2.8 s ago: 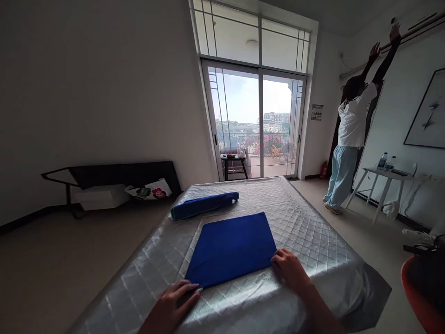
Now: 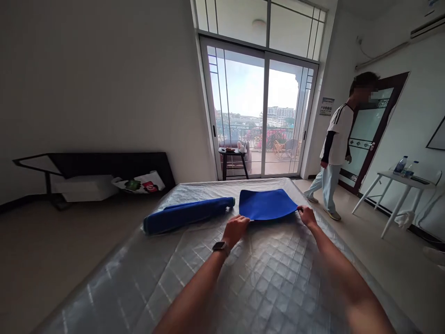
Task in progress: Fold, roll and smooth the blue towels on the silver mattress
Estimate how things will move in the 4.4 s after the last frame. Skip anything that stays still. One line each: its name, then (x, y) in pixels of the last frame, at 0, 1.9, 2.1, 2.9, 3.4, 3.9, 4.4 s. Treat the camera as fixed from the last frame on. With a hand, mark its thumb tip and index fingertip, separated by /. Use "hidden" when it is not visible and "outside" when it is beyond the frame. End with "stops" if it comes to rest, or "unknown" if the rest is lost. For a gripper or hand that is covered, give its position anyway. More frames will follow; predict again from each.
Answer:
blue towel with green trim: (189, 212) (169, 247) (174, 319) (233, 332) outside (272, 314) (266, 325)
loose blue towel with white tag: (191, 220) (197, 250) (161, 279) (192, 296) (172, 319) hidden (150, 245)
left hand: (249, 219)/(249, 223) (154, 241)/(173, 243) (163, 316)/(181, 309) (190, 318)/(192, 296) (166, 312)/(171, 300) unknown
right hand: (300, 208)/(295, 208) (316, 287)/(310, 288) outside unknown

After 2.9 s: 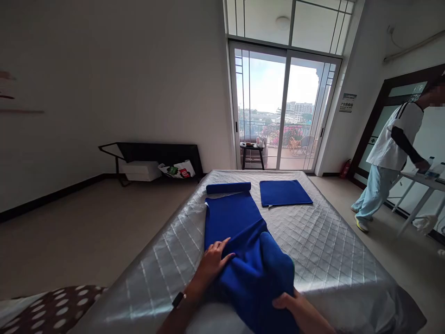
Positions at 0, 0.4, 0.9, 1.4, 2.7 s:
blue towel with green trim: (263, 256) (282, 264) (286, 258) (282, 259) (261, 273)
loose blue towel with white tag: (235, 237) (233, 233) (198, 264) (217, 197) (228, 190)
left hand: (232, 252)/(231, 242) (225, 236)/(224, 234) (168, 226)/(163, 228) (201, 151)/(202, 149) (265, 289)/(254, 271)

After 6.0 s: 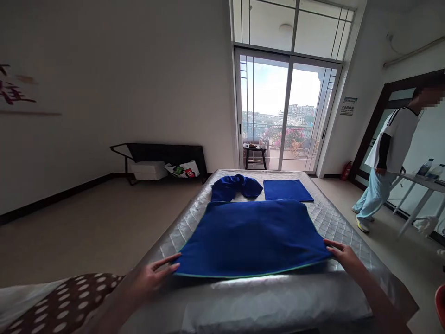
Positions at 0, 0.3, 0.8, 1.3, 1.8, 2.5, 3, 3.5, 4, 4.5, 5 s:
blue towel with green trim: (254, 236) (256, 240) (258, 249) (263, 249) (262, 246) (264, 241) (257, 244) stops
right hand: (324, 245)/(321, 242) (329, 255)/(327, 252) (330, 244)/(327, 244) (303, 205)/(303, 206) (305, 206)/(302, 205) (302, 206)/(302, 204) (296, 207)/(296, 203) (290, 209)/(292, 203) (293, 210)/(294, 204) (296, 211)/(299, 204) (298, 210)/(300, 204)

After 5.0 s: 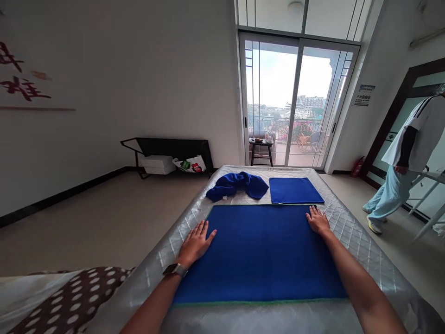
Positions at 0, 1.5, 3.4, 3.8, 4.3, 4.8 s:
left hand: (212, 233)/(206, 222) (196, 264)/(194, 249) (202, 246)/(198, 233) (276, 237)/(272, 225) (272, 221)/(266, 212) (222, 215)/(216, 208)
right hand: (307, 213)/(309, 206) (317, 247)/(319, 235) (310, 229)/(313, 219) (310, 228)/(313, 219) (310, 229)/(313, 219) (310, 222)/(311, 216)

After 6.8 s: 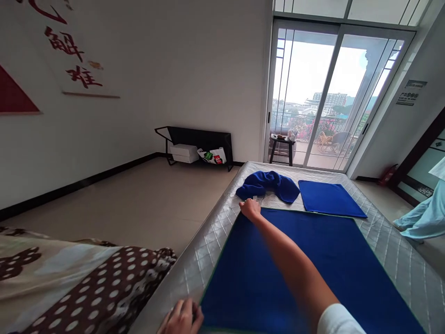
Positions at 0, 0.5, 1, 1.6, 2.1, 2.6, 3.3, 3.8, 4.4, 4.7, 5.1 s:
blue towel with green trim: (302, 262) (293, 273) (322, 270) (332, 270) (335, 276) (342, 287) outside outside outside hidden outside
right hand: (241, 202)/(244, 205) (264, 178)/(263, 189) unknown

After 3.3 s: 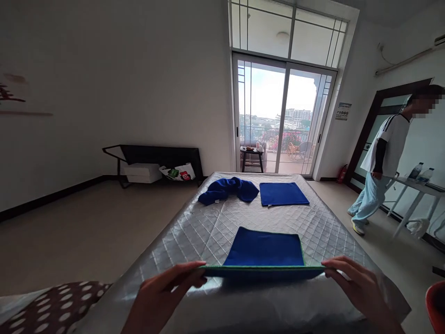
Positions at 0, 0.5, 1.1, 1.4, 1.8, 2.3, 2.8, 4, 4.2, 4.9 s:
blue towel with green trim: (266, 258) (244, 280) (259, 278) (261, 268) (275, 267) (249, 275) (243, 277) (242, 247) stops
left hand: (201, 271)/(203, 265) (211, 238)/(215, 240) (240, 271)/(225, 246) (246, 279)/(229, 258) (221, 276)/(222, 267) (147, 249)/(142, 244) (191, 216)/(188, 217) (252, 216)/(252, 209) (253, 220)/(252, 211) (233, 215)/(227, 209)
right hand: (328, 268)/(320, 264) (251, 319)/(238, 306) (234, 235)/(243, 230) (249, 213)/(260, 211) (274, 201)/(288, 200) (327, 213)/(341, 214) (294, 214)/(303, 215) (258, 214)/(261, 207) stops

